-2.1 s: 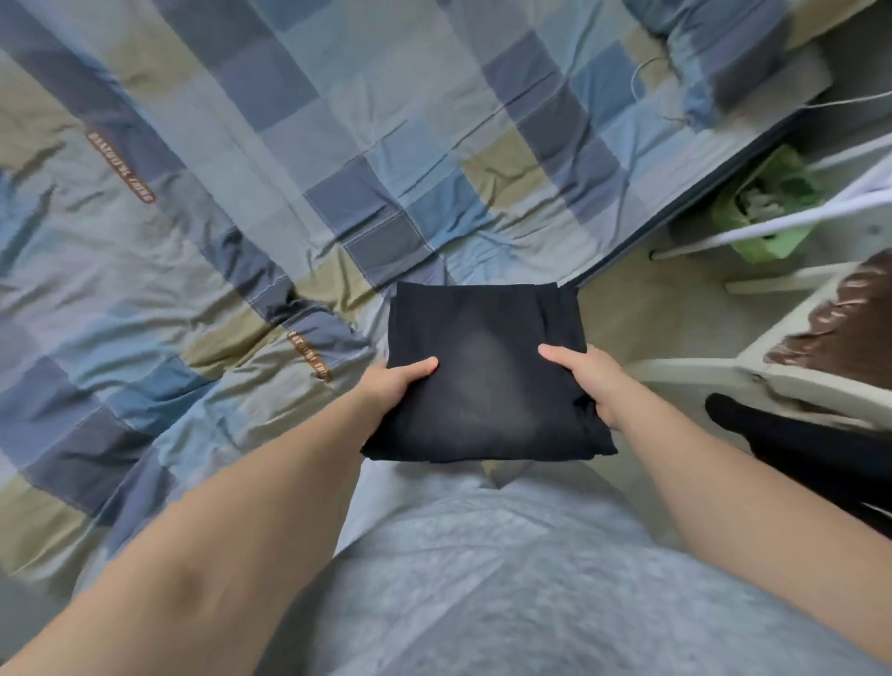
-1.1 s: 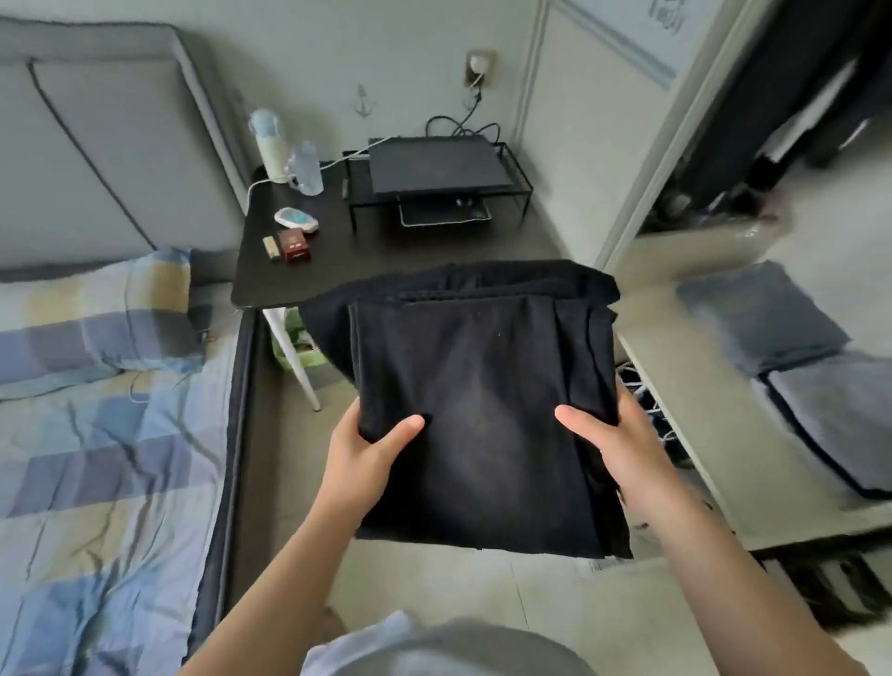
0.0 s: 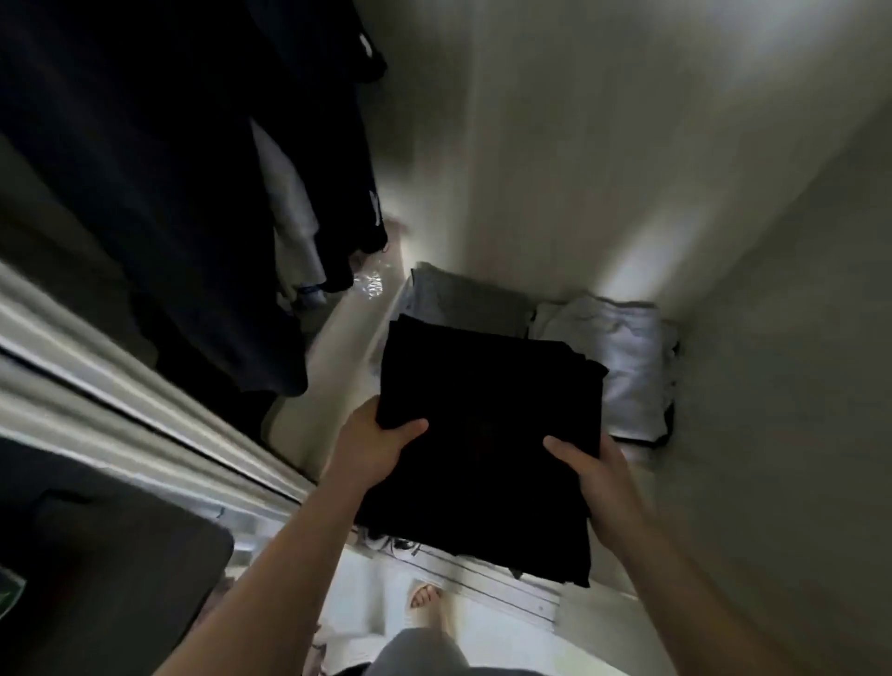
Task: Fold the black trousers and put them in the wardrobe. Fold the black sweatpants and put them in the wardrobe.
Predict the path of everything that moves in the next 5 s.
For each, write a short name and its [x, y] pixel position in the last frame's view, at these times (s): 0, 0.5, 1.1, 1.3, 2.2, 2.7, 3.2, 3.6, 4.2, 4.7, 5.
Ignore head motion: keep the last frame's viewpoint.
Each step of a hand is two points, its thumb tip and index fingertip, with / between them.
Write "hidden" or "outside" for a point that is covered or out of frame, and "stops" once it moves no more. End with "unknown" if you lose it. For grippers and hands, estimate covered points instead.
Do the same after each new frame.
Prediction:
black trousers: [484, 446] [483, 355] [452, 328] [442, 332] [442, 332] [442, 332] [442, 332] [442, 332] [442, 332] [442, 332] hidden
left hand: [426, 421]/[407, 405] [434, 321]/[423, 312] [437, 321]/[426, 291] [443, 329]/[437, 305] [452, 411]/[441, 381] [451, 499]/[432, 457] outside/[403, 661] outside outside unknown
right hand: [541, 443]/[554, 412] [523, 346]/[532, 332] [485, 330]/[506, 296] [456, 339]/[469, 311] [473, 410]/[490, 379] [487, 494]/[505, 449] outside/[477, 597] outside outside unknown

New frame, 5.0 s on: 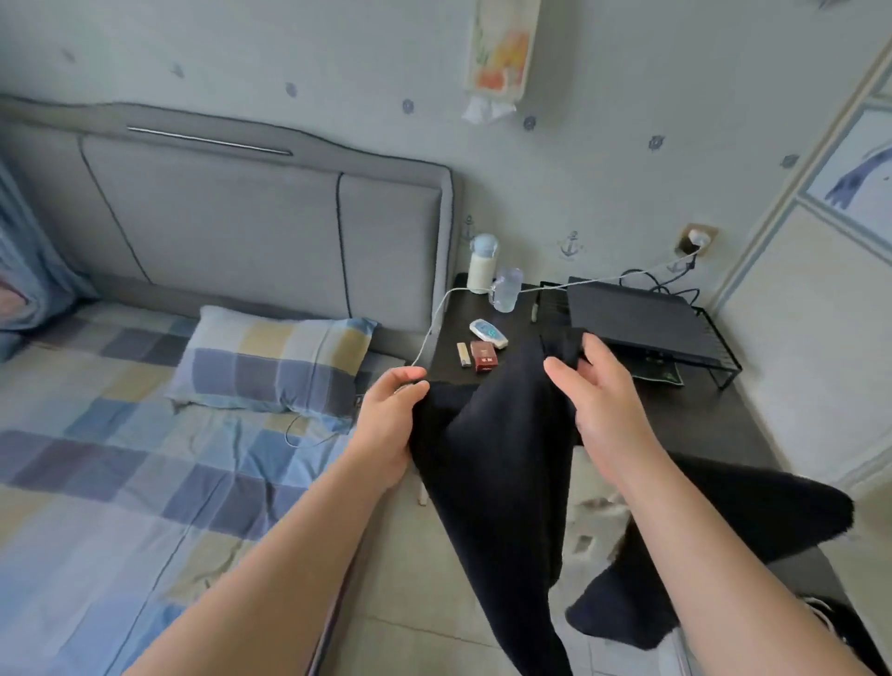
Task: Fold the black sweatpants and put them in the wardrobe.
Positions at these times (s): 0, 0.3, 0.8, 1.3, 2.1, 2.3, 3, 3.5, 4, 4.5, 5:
black drawstring sweatpants: [516, 474] [290, 387] outside outside [18, 546] [41, 545] [54, 471] outside outside [29, 489] [34, 504]
left hand: [425, 389]/[428, 380] [132, 274]/[128, 256] outside outside outside outside [81, 437]/[4, 406] outside outside [40, 460]/[22, 461] outside
right hand: [544, 361]/[534, 345] [263, 269]/[278, 211] outside outside [68, 559]/[39, 546] [85, 526]/[65, 523] [45, 412]/outside outside [26, 523]/[14, 532] outside outside

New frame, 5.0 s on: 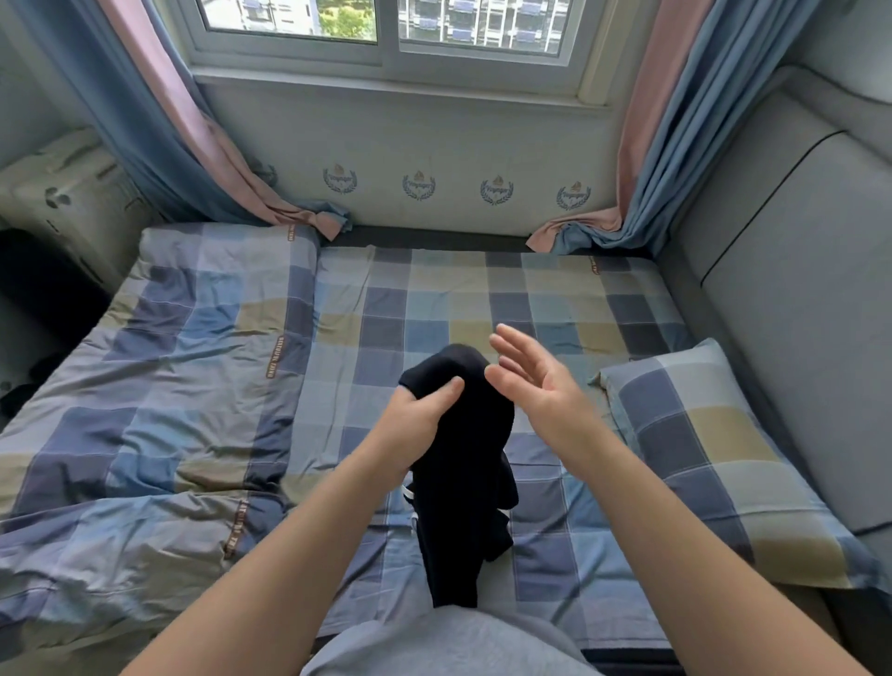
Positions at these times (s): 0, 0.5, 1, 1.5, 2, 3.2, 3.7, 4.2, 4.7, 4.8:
black drawstring sweatpants: [460, 460] [459, 437] [489, 470] [477, 470] [450, 460] [437, 484] [481, 479] [483, 468] [455, 496] [449, 504]
left hand: [461, 381]/[471, 373] [449, 312]/[455, 318] [505, 454]/[492, 407] [442, 392]/[447, 389] [422, 363]/[428, 378] [434, 378]/[454, 387] [465, 425]/[443, 405] [456, 413]/[456, 401] [347, 431]/[367, 419] [322, 448]/[339, 436]
right hand: [480, 369]/[492, 325] [465, 452]/[464, 443] [498, 366]/[487, 371] [482, 412]/[492, 361] [486, 442]/[482, 432] [470, 465]/[468, 430] [535, 394]/[520, 385] [513, 373]/[501, 363] [581, 417]/[546, 407] [594, 427]/[565, 415]

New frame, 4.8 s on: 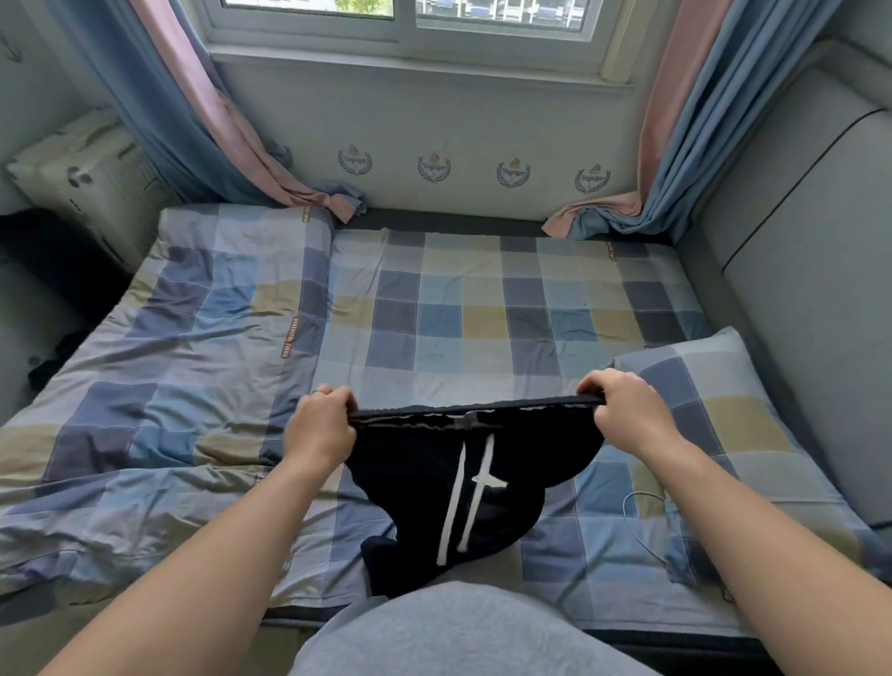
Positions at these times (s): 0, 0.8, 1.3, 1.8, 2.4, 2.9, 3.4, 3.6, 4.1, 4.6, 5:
black drawstring sweatpants: [460, 481] [455, 449] [460, 301] [483, 100] outside outside outside outside outside [81, 136] [257, 280]
left hand: [336, 423]/[352, 412] [356, 361]/[357, 337] [303, 60]/[291, 74] outside unknown
right hand: [608, 409]/[579, 397] [590, 373]/[587, 347] [675, 93]/[678, 100] outside unknown

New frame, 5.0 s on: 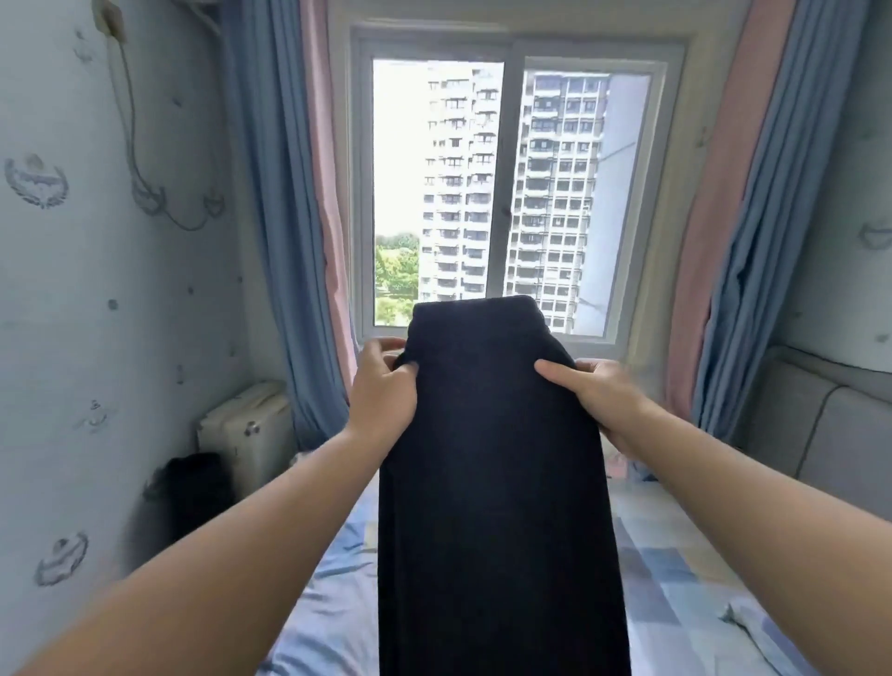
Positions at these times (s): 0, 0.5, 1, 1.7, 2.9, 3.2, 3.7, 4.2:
black drawstring sweatpants: [495, 502] outside outside outside outside outside outside outside
left hand: [409, 357]/[409, 342] [379, 521]/[381, 513] [387, 570]/[379, 563] outside outside outside outside outside
right hand: [531, 369]/[536, 376] [443, 516]/[450, 527] [436, 564]/[451, 551] outside outside outside outside outside

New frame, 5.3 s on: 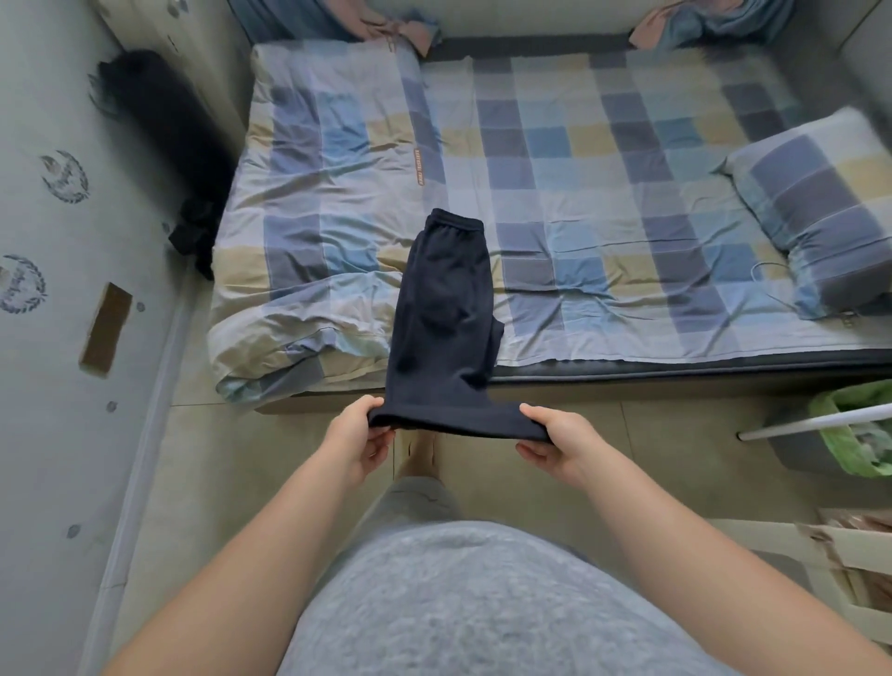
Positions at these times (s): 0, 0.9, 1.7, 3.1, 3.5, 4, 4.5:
black drawstring sweatpants: [443, 334] [448, 248] [449, 262] [451, 264] [458, 220] [463, 221] [460, 230]
left hand: [382, 404]/[386, 413] [423, 191]/[428, 193] [427, 273]/[428, 280] [423, 311]/[419, 319] [427, 227]/[429, 237] [443, 183]/[444, 193] [447, 236]/[438, 212]
right hand: [516, 410]/[519, 413] [505, 200]/[505, 199] [496, 267]/[491, 276] [499, 312]/[501, 318] [508, 241]/[508, 243] [499, 202]/[496, 210] [488, 256]/[496, 242]

